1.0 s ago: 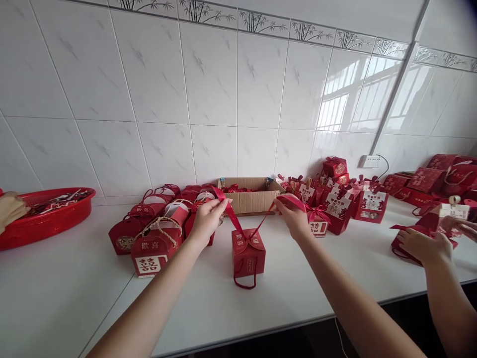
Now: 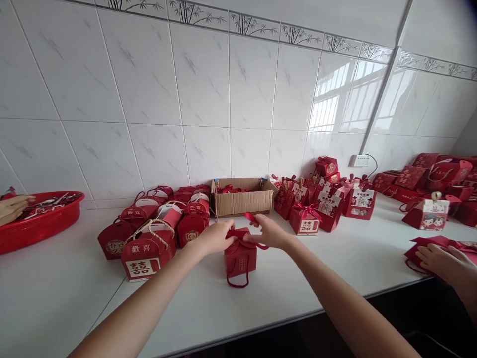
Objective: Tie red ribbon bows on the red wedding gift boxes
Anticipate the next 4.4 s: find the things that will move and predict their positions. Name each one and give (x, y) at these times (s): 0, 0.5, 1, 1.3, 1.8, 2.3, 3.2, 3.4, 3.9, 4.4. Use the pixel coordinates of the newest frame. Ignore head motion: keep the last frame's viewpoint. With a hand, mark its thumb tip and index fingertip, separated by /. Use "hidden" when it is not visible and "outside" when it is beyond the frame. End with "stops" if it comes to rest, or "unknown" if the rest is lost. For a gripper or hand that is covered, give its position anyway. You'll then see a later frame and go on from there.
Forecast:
red satin ribbon: (241, 237) (238, 232) (237, 230) (240, 231) (236, 231) (235, 236) (236, 238) (237, 235) (232, 214) (231, 236)
left hand: (237, 238)/(234, 236) (240, 233)/(238, 238) (232, 232)/(233, 235) (244, 233)/(236, 241) (233, 230)/(234, 232) (233, 231)/(231, 235) (223, 220)/(221, 227) (215, 205)/(215, 206) (228, 185)/(219, 177) (229, 244)/(223, 237)
right hand: (245, 238)/(255, 228) (237, 259)/(244, 237) (236, 261)/(245, 237) (234, 261)/(245, 237) (233, 261)/(245, 238) (253, 219)/(262, 224) (280, 212)/(277, 223) (270, 199)/(269, 205) (243, 179)/(246, 190) (239, 250)/(236, 223)

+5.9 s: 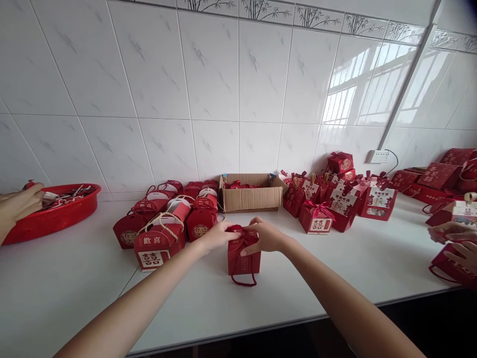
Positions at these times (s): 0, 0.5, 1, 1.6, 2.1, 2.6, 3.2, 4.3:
red satin ribbon: (241, 234) (243, 234) (242, 234) (242, 233) (243, 233) (249, 237) (247, 237) (242, 213)
left hand: (245, 234)/(245, 234) (240, 235)/(240, 240) (246, 237)/(236, 239) (246, 233)/(242, 238) stops
right hand: (242, 258)/(238, 235) (241, 257)/(239, 234) (240, 256)/(240, 235) (241, 255)/(240, 230) (241, 253)/(240, 237) (269, 212)/(270, 225) (285, 214)/(290, 222) (257, 177)/(256, 179)

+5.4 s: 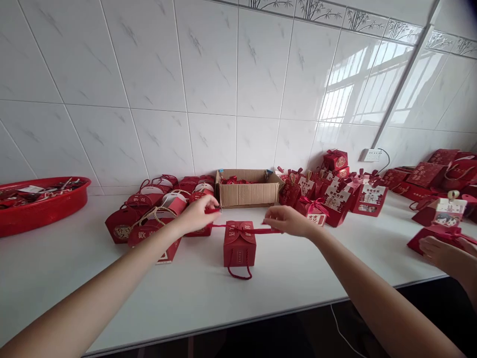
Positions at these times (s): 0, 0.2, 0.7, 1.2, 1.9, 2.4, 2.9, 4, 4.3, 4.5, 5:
small red gift box with red cord handle: (239, 246) (239, 246) (240, 247) (241, 250) (246, 260) (255, 255) (257, 256) stops
red satin ribbon: (241, 230) (240, 230) (238, 230) (238, 234) (246, 243) (256, 242) (260, 241) (263, 229) (263, 229) (263, 229) (261, 240)
left hand: (223, 213)/(217, 207) (231, 231)/(225, 224) (240, 234)/(229, 230) (238, 239)/(227, 231) (244, 250)/(228, 238) (253, 245)/(239, 234) (255, 243)/(250, 232) (260, 230)/(258, 228) (258, 231)/(258, 229) (259, 231)/(258, 230) (253, 228)/(254, 226)
right hand: (264, 220)/(269, 225) (260, 231)/(264, 233) (241, 232)/(237, 230) (239, 236)/(237, 236) (256, 242)/(261, 236) (264, 248)/(279, 249) (269, 239)/(282, 251) (278, 236)/(279, 235) (276, 228)/(284, 233) (279, 227)/(288, 229) (277, 276)/(296, 279)

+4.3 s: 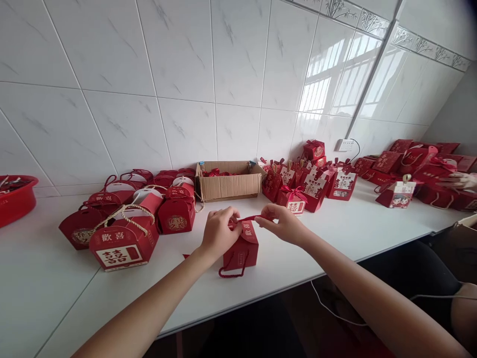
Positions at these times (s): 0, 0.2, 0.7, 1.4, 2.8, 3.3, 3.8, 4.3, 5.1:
red satin ribbon: (243, 221) (244, 221) (242, 232) (243, 225) (232, 229) (244, 223) (243, 227) (240, 229) (242, 231)
left hand: (239, 223)/(238, 222) (240, 223)/(239, 222) (234, 221)/(235, 219) (239, 216)/(240, 218) (224, 216)/(219, 228) (242, 199)/(249, 201) (238, 225)/(237, 227) stops
right hand: (255, 220)/(263, 224) (259, 218)/(267, 219) (257, 266)/(275, 266) (245, 223)/(245, 221) (239, 228)/(239, 232) (239, 226)/(249, 237) (240, 223)/(240, 230) (244, 227)/(237, 222) (241, 227)/(241, 237)

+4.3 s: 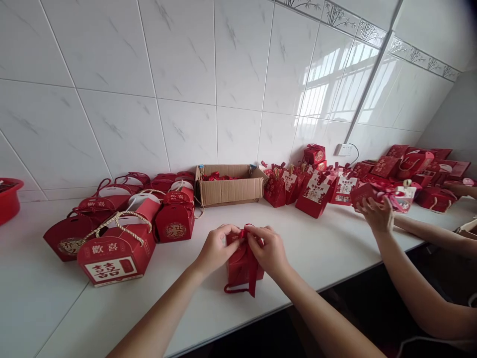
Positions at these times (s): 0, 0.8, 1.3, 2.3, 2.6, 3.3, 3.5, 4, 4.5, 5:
left hand: (242, 237)/(242, 237) (243, 238)/(244, 239) (243, 238)/(244, 236) (238, 238)/(242, 242) (237, 241)/(241, 244) (235, 236)/(235, 237) (239, 243)/(236, 244) (243, 244)/(236, 249) (245, 240)/(240, 244) (240, 252)/(231, 251)
right hand: (250, 236)/(242, 230) (247, 236)/(246, 247) (246, 231)/(242, 243) (250, 239)/(247, 235) (250, 240)/(245, 241) (253, 248)/(233, 252) (253, 248)/(233, 253) (252, 253)/(234, 255) stops

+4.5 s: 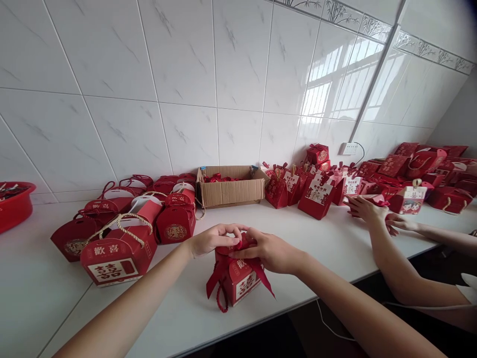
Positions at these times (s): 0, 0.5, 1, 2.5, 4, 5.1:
left hand: (242, 243)/(238, 246) (237, 254)/(229, 254) (237, 242)/(231, 244) (246, 247)/(224, 244) (245, 245)/(227, 247) (246, 247)/(234, 251)
right hand: (249, 258)/(232, 258) (248, 258)/(231, 258) (249, 258)/(231, 260) (251, 256)/(235, 264) (247, 240)/(254, 245) (254, 235)/(257, 245)

